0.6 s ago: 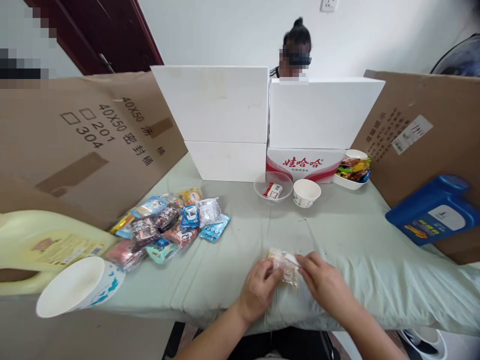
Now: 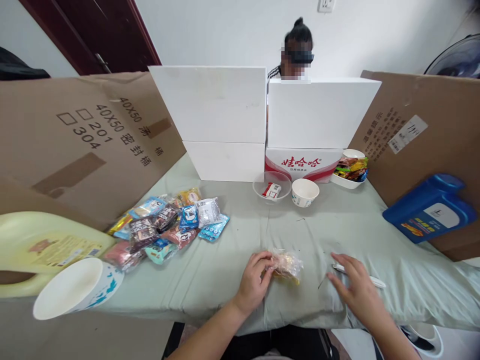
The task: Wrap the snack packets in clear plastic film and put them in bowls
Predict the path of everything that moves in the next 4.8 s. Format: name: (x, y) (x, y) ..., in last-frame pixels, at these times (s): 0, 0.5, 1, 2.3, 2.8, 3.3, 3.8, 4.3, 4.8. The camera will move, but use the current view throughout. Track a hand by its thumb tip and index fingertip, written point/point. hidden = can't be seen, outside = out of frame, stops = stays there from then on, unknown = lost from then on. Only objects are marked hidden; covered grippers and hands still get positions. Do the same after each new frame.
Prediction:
yellow snack packet: (287, 269) (268, 186) stops
clear plastic film: (288, 265) (273, 259) (272, 262) (268, 279) (273, 281) (277, 264) stops
left hand: (271, 266)/(275, 265) (231, 256)/(229, 255) (251, 261)/(258, 259) (276, 245)/(279, 242) (253, 322)/(262, 303) (239, 258)/(235, 257) (241, 247)/(242, 238) (241, 245)/(241, 246) (239, 242)/(238, 243)
right hand: (329, 274)/(330, 256) (333, 252)/(333, 246) (297, 259)/(292, 255) (299, 272)/(295, 252) (310, 314)/(299, 279) (319, 283)/(316, 282) (313, 255)/(312, 254) (311, 257)/(313, 243) (316, 251)/(313, 247)

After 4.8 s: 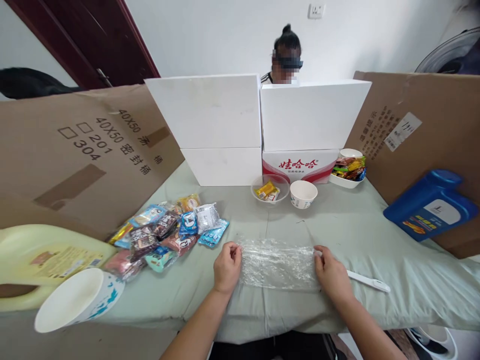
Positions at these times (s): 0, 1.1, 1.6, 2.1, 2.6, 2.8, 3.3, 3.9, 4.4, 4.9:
clear plastic film: (277, 265) (269, 265) (276, 266) (278, 254) (279, 254) (279, 254) (279, 263) (295, 268) (293, 266) (287, 266)
left hand: (239, 247)/(238, 248) (248, 261)/(244, 242) (230, 283)/(238, 286) (242, 243)/(244, 242) (247, 241)/(247, 238) (268, 250)/(271, 237) (272, 267)/(274, 252) (288, 310)/(305, 299) (291, 311)/(301, 282) (288, 282)/(291, 267)
right hand: (317, 254)/(315, 249) (290, 280)/(291, 252) (319, 297)/(312, 294) (313, 251)/(312, 252) (310, 247)/(312, 243) (282, 259)/(280, 242) (305, 309)/(307, 273) (316, 290)/(308, 288) (283, 241)/(283, 242) (280, 239)/(282, 240)

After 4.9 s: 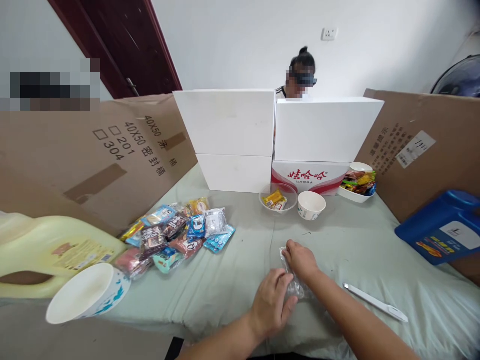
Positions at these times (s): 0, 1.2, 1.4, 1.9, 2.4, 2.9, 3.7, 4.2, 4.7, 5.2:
clear plastic film: (293, 278) (298, 281) (298, 274) (291, 264) (297, 267) (291, 272) hidden hidden hidden hidden
white utility knife: (375, 302) (375, 302) (375, 302) (375, 302) (375, 302) (375, 302) hidden hidden (367, 299) (362, 292)
white and dark red snack packet: (215, 221) (215, 221) (215, 221) (215, 221) (215, 221) (215, 221) (215, 221) (216, 223) (271, 230) (276, 272)
clear plastic film: (215, 221) (215, 221) (215, 221) (215, 221) (215, 221) (215, 221) (215, 221) (216, 223) (271, 227) (276, 268)
left hand: (294, 296)/(297, 280) (293, 281)/(298, 277) (289, 278)/(300, 267) (288, 271)/(294, 267) (292, 277)/(292, 279) (274, 262)/(280, 265) (279, 271)/(285, 267) (221, 217)/(225, 201) (258, 244)/(265, 238) (269, 283)/(274, 282)
right hand: (286, 250)/(288, 251) (303, 308)/(299, 308) (301, 292)/(299, 294) (295, 256)/(296, 260) (303, 256)/(300, 252) (293, 293)/(287, 266) (301, 207)/(304, 209) unknown

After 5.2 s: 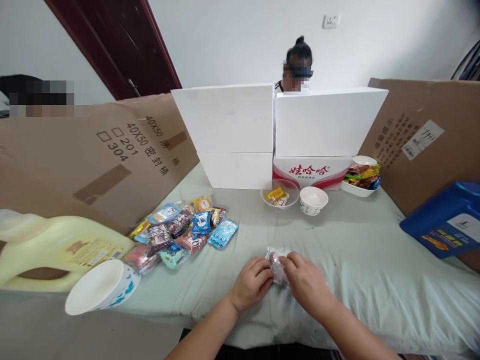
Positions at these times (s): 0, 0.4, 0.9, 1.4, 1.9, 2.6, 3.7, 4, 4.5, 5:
white and dark red snack packet: (278, 267) (281, 265) (272, 268) (281, 271) (287, 271) (281, 188) (289, 196) stops
clear plastic film: (278, 263) (281, 263) (259, 266) (296, 275) (286, 302) (273, 279) (279, 290) (274, 277) (277, 270) (279, 273)
left hand: (271, 277)/(276, 277) (270, 271)/(271, 262) (232, 267)/(233, 267) (277, 291)/(282, 295) (276, 287)/(288, 275) (278, 195)/(274, 180) (237, 306)/(239, 313) (236, 264)/(238, 260) (253, 265)/(257, 262) (276, 290)/(282, 263)
right hand: (293, 270)/(281, 262) (339, 271)/(332, 265) (292, 269)/(287, 267) (337, 281)/(326, 273) (301, 294)/(300, 295) (291, 286)/(293, 256) (329, 326)/(323, 327) (313, 271)/(309, 267) (303, 260)/(301, 258) (298, 265)/(296, 254)

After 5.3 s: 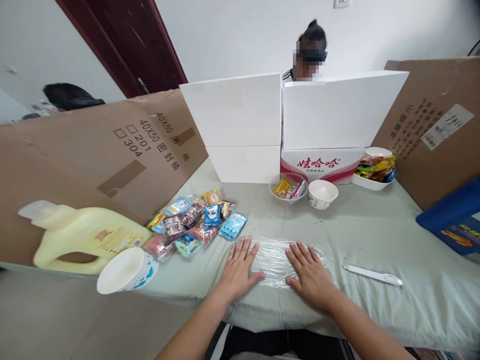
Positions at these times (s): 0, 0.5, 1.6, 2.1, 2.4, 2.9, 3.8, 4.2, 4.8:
clear plastic film: (275, 263) (279, 272) (285, 275) (281, 274) (282, 274) (295, 264) (287, 263) (285, 258) (286, 256)
left hand: (263, 272)/(259, 244) (247, 260)/(251, 256) (253, 241)/(254, 241) (247, 246)/(250, 240) (251, 248)/(251, 248) (269, 250)/(272, 241) (244, 279)/(253, 280) (241, 259)/(244, 261) (254, 244)/(258, 240)
right hand: (286, 278)/(285, 250) (304, 285)/(300, 268) (328, 256)/(325, 258) (318, 257)/(318, 255) (320, 257)/(319, 261) (325, 245)/(322, 246) (320, 298)/(314, 290) (330, 277)/(325, 278) (317, 257)/(316, 251)

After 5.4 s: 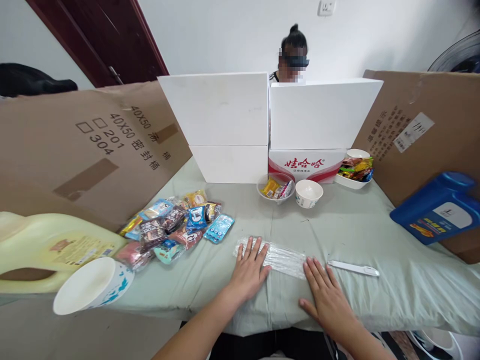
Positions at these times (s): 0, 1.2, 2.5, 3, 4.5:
clear plastic film: (280, 259) (284, 268) (286, 264) (291, 279) (283, 262)
left hand: (268, 266)/(268, 245) (276, 294)/(292, 284) (282, 269)/(290, 256) (284, 279)/(289, 271) (270, 260)/(277, 244)
right hand: (299, 297)/(301, 264) (282, 245)/(281, 248) (296, 307)/(285, 283) (298, 308)/(290, 307) (275, 289)/(277, 254)

